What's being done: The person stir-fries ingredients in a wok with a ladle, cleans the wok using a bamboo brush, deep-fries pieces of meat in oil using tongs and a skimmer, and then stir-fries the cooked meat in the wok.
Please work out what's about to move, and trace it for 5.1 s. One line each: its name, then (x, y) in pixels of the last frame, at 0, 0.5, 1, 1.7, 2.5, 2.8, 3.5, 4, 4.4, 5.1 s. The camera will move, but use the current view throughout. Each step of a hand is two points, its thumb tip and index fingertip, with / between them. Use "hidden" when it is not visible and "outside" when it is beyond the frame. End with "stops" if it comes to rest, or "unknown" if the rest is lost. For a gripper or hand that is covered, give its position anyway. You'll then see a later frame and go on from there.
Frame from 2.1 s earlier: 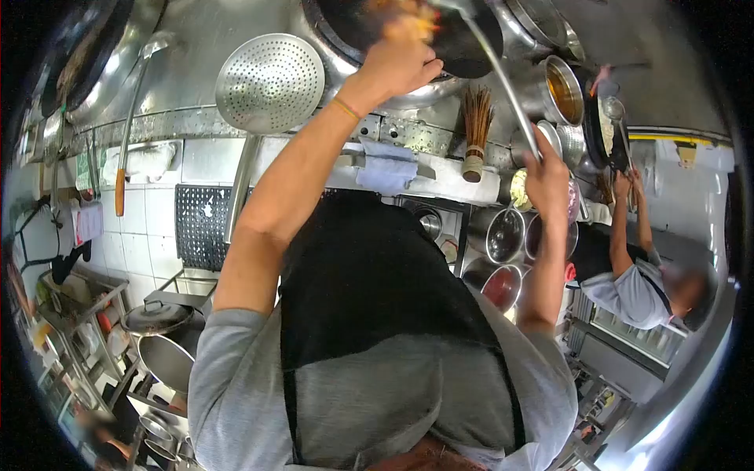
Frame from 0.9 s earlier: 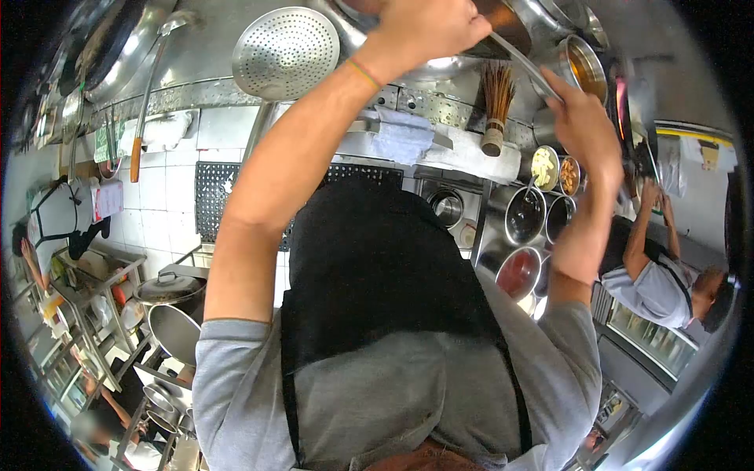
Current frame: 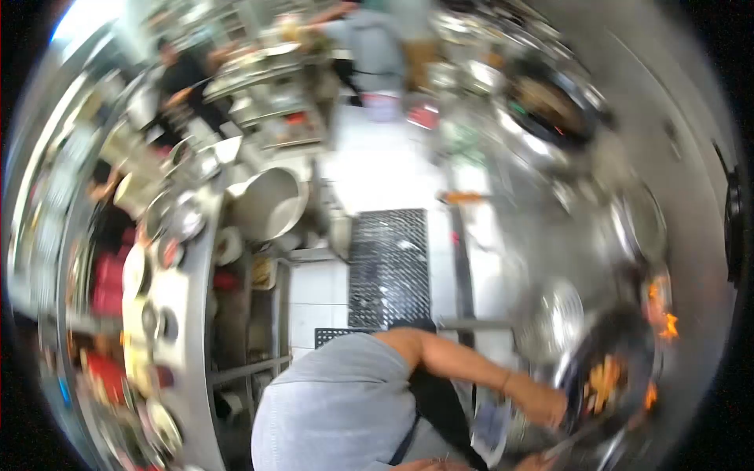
black wok: (607, 374) (605, 372) (604, 370) (615, 379) (615, 382) (604, 394) (612, 383) (606, 377) (609, 370) (608, 380)
long steel ladle with dark wooden handle: (577, 438) hidden hidden (597, 425) outside (572, 462) (579, 464) (594, 427) (572, 447) (580, 458)

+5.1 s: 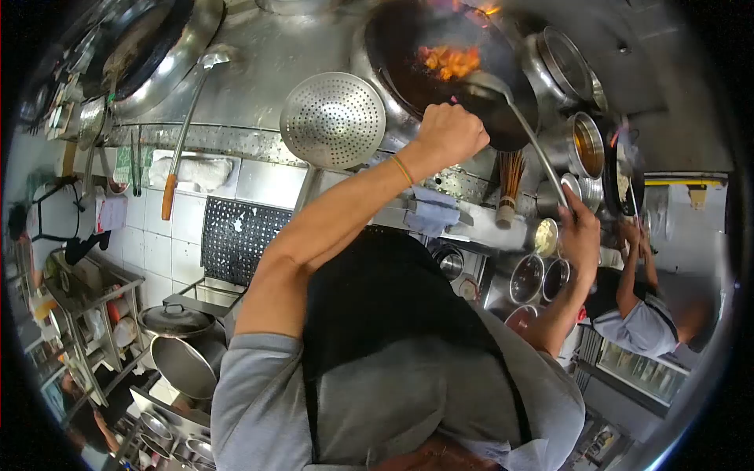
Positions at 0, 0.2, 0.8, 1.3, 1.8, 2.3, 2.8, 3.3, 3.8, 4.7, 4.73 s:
black wok: (450, 71) (459, 80) (464, 66) (467, 64) (467, 64) (467, 64) (467, 64) (466, 65) (467, 82) (476, 91) (474, 91)
long steel ladle with dark wooden handle: (536, 144) (543, 169) (547, 139) (508, 152) (582, 187) (529, 122) (524, 133) (508, 141) (526, 109) (523, 150) (520, 146)
white folded cloth: (366, 181) (366, 181) (366, 181) (366, 181) (357, 192) (393, 143) (432, 114) (438, 127) (429, 172) (471, 160) (472, 154)
left hand: (481, 136)/(467, 142) (508, 139)/(492, 141) (484, 121)/(468, 127) (367, 204)/(337, 179) (363, 200)/(355, 190) (402, 128)/(407, 132) (442, 93)/(443, 103) (443, 116)/(448, 122) (438, 154)/(440, 163) (479, 141)/(485, 153) (478, 135)/(484, 146)
right hand: (565, 211)/(569, 186) (573, 217)/(572, 194) (541, 183)/(553, 169) (501, 197)/(514, 182) (570, 200)/(571, 199) (521, 137)/(525, 128) (535, 193)/(541, 167) (521, 192)/(528, 168) (533, 161)/(540, 138) (539, 194)/(538, 166) (538, 186)/(536, 160)

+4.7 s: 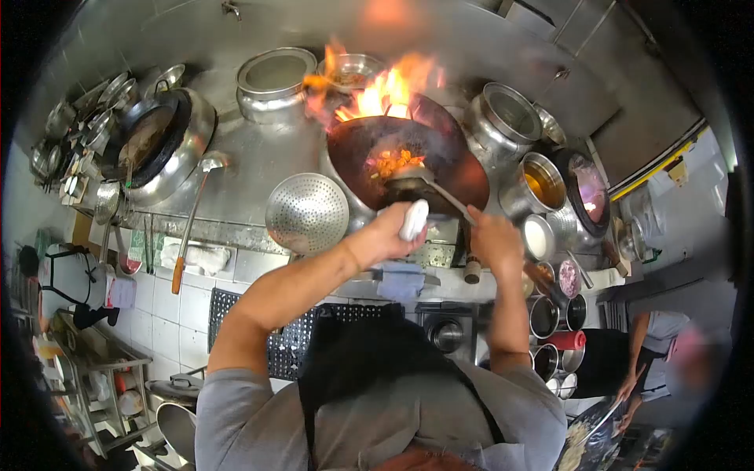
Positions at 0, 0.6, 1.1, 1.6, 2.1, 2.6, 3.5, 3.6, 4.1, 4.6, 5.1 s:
black wok: (406, 167) (406, 154) (406, 164) (410, 155) (434, 181) (427, 184) (478, 316) (470, 383) (418, 467) outside outside
long steel ladle with dark wooden handle: (451, 201) (467, 196) (461, 164) (489, 177) (486, 217) (457, 241) (460, 429) outside outside outside outside
white folded cloth: (413, 220) (401, 212) (392, 240) (391, 216) (379, 251) (371, 255) (355, 314) (363, 365) (371, 436) (374, 449) (357, 455)
left hand: (414, 203)/(420, 211) (403, 201)/(405, 207) (395, 222)/(399, 229) (395, 202)/(397, 209) (386, 244)/(384, 246) (378, 258)/(377, 258) (370, 320)/(363, 320) (372, 371)/(362, 373) (372, 443)/(371, 440) (375, 455)/(370, 451) (359, 461)/(354, 458)
right hand: (476, 231)/(470, 208) (491, 227)/(487, 207) (473, 192)/(477, 175) (487, 175)/(490, 181) (489, 212)/(476, 218) (458, 255)/(446, 260) (449, 428)/(450, 426) outside outside outside outside

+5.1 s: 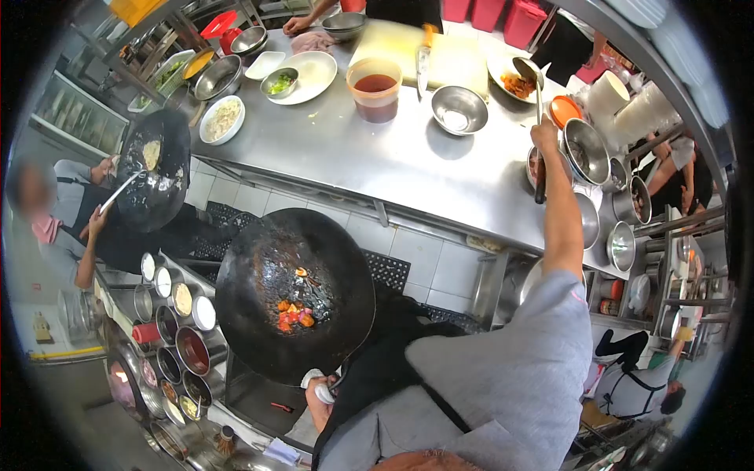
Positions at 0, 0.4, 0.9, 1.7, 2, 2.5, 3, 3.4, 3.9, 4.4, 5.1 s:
black wok: (296, 296) (299, 309) (308, 349) (330, 369) (338, 356) (338, 340) (333, 329) (352, 329) (358, 323) (361, 329) (357, 323)
long steel ladle with dark wooden handle: (540, 115) (546, 116) (459, 287) (376, 347) (375, 379) (381, 346) (389, 307) (394, 354) (414, 321) (555, 134) (551, 119)
white folded cloth: (319, 386) (326, 400) (353, 413) (372, 411) (377, 401) (382, 395) (377, 377) (386, 380) (385, 380) (385, 380) (393, 382)
left hand: (321, 377)/(324, 380) (325, 390)/(327, 391) (348, 407)/(352, 405) (370, 405)/(371, 406) (373, 394)/(375, 395) (378, 388)/(379, 390) (372, 370)/(373, 371) (381, 371)/(383, 373) (379, 373)/(384, 376) (391, 374)/(390, 378) (389, 373)/(392, 378)
right hand: (536, 125)/(541, 117) (538, 123)/(541, 117) (480, 297)/(468, 290) (381, 355)/(382, 351) (387, 379)/(389, 380) (403, 349)/(399, 349) (396, 314)/(398, 312) (406, 353)/(410, 352) (434, 325)/(423, 326) (549, 139)/(548, 143) (553, 133)/(553, 120)

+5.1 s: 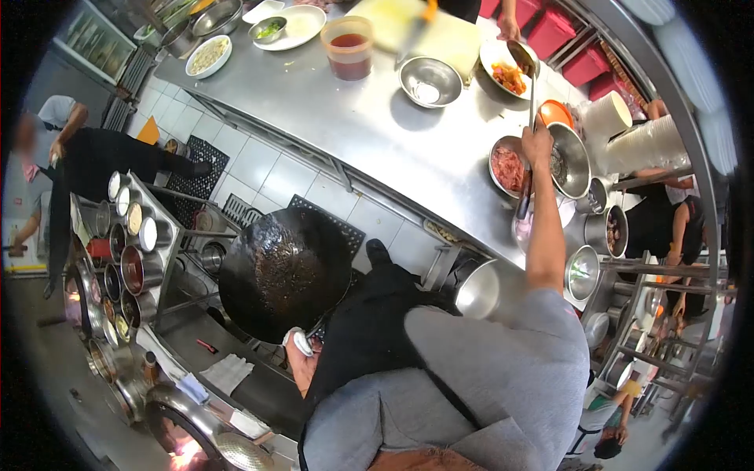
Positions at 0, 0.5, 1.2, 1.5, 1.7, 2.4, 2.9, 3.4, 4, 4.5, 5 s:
black wok: (284, 274) (246, 293) (171, 402) (180, 426) (183, 430) stops
long steel ladle with dark wooden handle: (531, 112) (535, 94) (226, 248) (155, 310) (149, 346) (162, 385) (174, 455) outside outside (151, 427) (145, 433)
white folded cloth: (300, 341) (276, 380) (226, 439) (210, 430) (204, 426) (209, 425) (231, 407) stops
left hand: (299, 332)/(300, 338) (272, 369)/(274, 370) (218, 436)/(219, 433) (204, 431)/(205, 429) (199, 431)/(198, 426) (197, 417)/(207, 420) (226, 400)/(234, 412) (226, 400)/(234, 412) (227, 397)/(233, 411) (225, 401)/(234, 414) (225, 407)/(237, 425)
right hand: (529, 126)/(533, 114) (528, 109)/(530, 110) (231, 258)/(224, 246) (178, 325)/(175, 312) (164, 352)/(163, 345) (163, 371)/(175, 377) (172, 443)/(176, 442) outside (161, 469)/outside (138, 418)/(147, 421) (141, 422)/(140, 434)

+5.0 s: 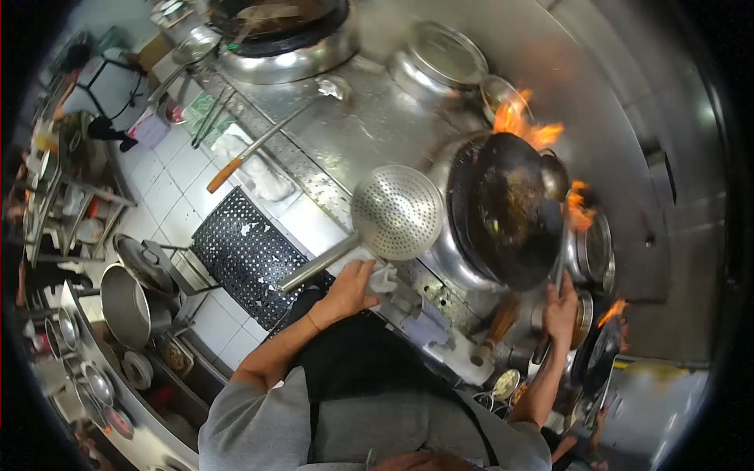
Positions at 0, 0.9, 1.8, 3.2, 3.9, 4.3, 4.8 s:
long steel ladle with dark wooden handle: (560, 261) (509, 90) (517, 281) (477, 258) (457, 248) (491, 284) (500, 339)
bamboo wok brush: (497, 330) (497, 330) (487, 340) (524, 222) (528, 245) (582, 315) (549, 343)
left hand: (377, 299)/(373, 262) (309, 256)/(306, 239) (527, 279)/(524, 299) (474, 259)/(465, 265) (419, 269)/(418, 264) (447, 306)/(457, 288) (475, 361)/(476, 347)
right hand: (553, 284)/(569, 265) (529, 96)/(509, 91) (512, 325)/(515, 329) (523, 258)/(535, 243) (535, 284)/(546, 269) (572, 351)/(568, 345) (543, 367)/(540, 363)

